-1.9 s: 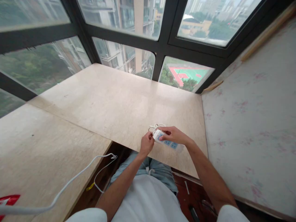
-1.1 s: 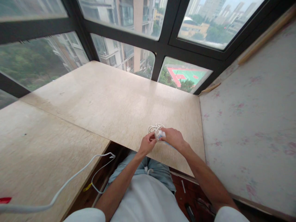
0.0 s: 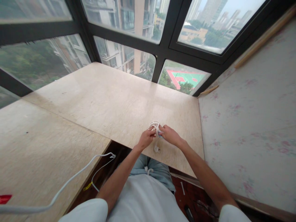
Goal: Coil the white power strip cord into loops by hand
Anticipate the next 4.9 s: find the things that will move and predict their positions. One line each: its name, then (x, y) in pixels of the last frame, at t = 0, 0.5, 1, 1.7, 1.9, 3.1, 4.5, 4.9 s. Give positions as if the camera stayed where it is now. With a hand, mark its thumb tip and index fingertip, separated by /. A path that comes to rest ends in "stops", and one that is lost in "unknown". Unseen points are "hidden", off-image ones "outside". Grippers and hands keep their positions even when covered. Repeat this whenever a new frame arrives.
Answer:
white power strip with cord: (158, 133) (159, 132) (157, 130) (155, 126) (151, 125) (152, 117) (115, 116) (106, 122)
left hand: (153, 136)/(161, 131) (157, 133)/(159, 129) (159, 132)/(159, 129) (146, 126)/(144, 123) (140, 125)/(139, 124) (150, 123)/(149, 119) (115, 123)/(114, 118) (103, 127)/(102, 125)
right hand: (160, 134)/(158, 128) (161, 134)/(157, 128) (159, 129)/(157, 127) (177, 127)/(177, 127) (178, 126)/(174, 127) (166, 125)/(172, 114) (146, 124)/(147, 117) (138, 128)/(138, 123)

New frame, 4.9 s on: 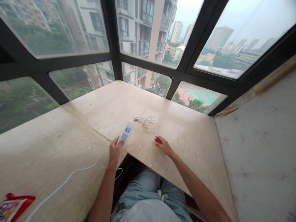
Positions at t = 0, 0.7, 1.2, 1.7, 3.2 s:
white power strip with cord: (126, 133) (115, 140) (123, 132) stops
left hand: (124, 139)/(122, 136) (117, 145)/(112, 143) (125, 137)/(120, 136) (158, 142)/(159, 138) (173, 154)/(178, 155)
right hand: (155, 143)/(155, 137) (142, 134)/(145, 128) (159, 137)/(158, 135) (196, 154)/(195, 154) (179, 162)/(178, 160)

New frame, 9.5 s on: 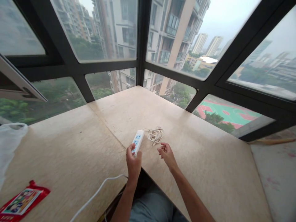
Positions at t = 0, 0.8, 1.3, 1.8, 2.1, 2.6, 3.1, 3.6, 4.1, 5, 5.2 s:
white power strip with cord: (137, 142) (139, 147) (146, 157) (166, 155) (168, 154) (171, 155) (172, 156) stops
left hand: (138, 150)/(135, 144) (139, 157)/(136, 147) (140, 166)/(140, 154) (153, 157)/(160, 149) (156, 156)/(160, 147) (189, 173)/(192, 163) (217, 192)/(214, 181) (206, 194)/(206, 188) (202, 196)/(201, 195) (195, 173)/(192, 170) (200, 176)/(197, 172)
right hand: (158, 148)/(160, 145) (153, 149)/(154, 144) (191, 149)/(187, 151) (241, 196)/(240, 193) (238, 206)/(236, 202) (216, 212)/(211, 201) (229, 216)/(223, 205) (229, 194)/(224, 186) (222, 191)/(225, 185) (220, 187)/(215, 175) (217, 187)/(213, 174)

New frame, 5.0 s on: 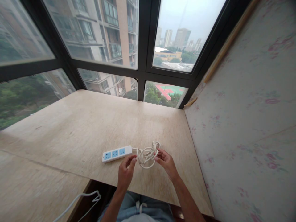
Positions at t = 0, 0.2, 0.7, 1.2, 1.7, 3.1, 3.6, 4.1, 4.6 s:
white power strip with cord: (117, 154) (117, 153) (117, 153) (117, 154) (116, 154) (115, 156) (116, 156) (115, 157) (107, 156)
left hand: (135, 158)/(136, 156) (136, 159)/(137, 156) (145, 168)/(146, 161) (142, 169)/(144, 167) (137, 168)/(137, 167) (140, 156)/(142, 147) (135, 161)/(140, 160) (135, 160)/(139, 160) (123, 152)/(125, 151)
right hand: (155, 158)/(156, 149) (153, 159)/(154, 149) (150, 172)/(148, 159) (160, 159)/(161, 156) (158, 156)/(158, 157) (164, 161)/(160, 166) (168, 159)/(167, 161) (150, 170)/(148, 157) (158, 161)/(156, 151)

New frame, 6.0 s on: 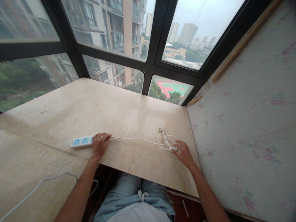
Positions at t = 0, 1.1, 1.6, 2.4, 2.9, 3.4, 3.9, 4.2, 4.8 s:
white power strip with cord: (86, 142) (89, 140) (91, 140) stops
left hand: (110, 136)/(111, 136) (134, 140)/(136, 137) (159, 152)/(156, 147) (154, 163)/(157, 154) (147, 154)/(148, 149) (155, 155)/(155, 153) (156, 153)/(156, 156) (153, 152)/(152, 155) (148, 153)/(148, 155)
right hand: (174, 149)/(173, 147) (178, 147)/(179, 140) (166, 154)/(166, 146) (168, 158)/(166, 152) (167, 156)/(165, 153) (157, 155)/(156, 150) (157, 159)/(156, 150) (158, 159)/(158, 152) (161, 159)/(163, 155)

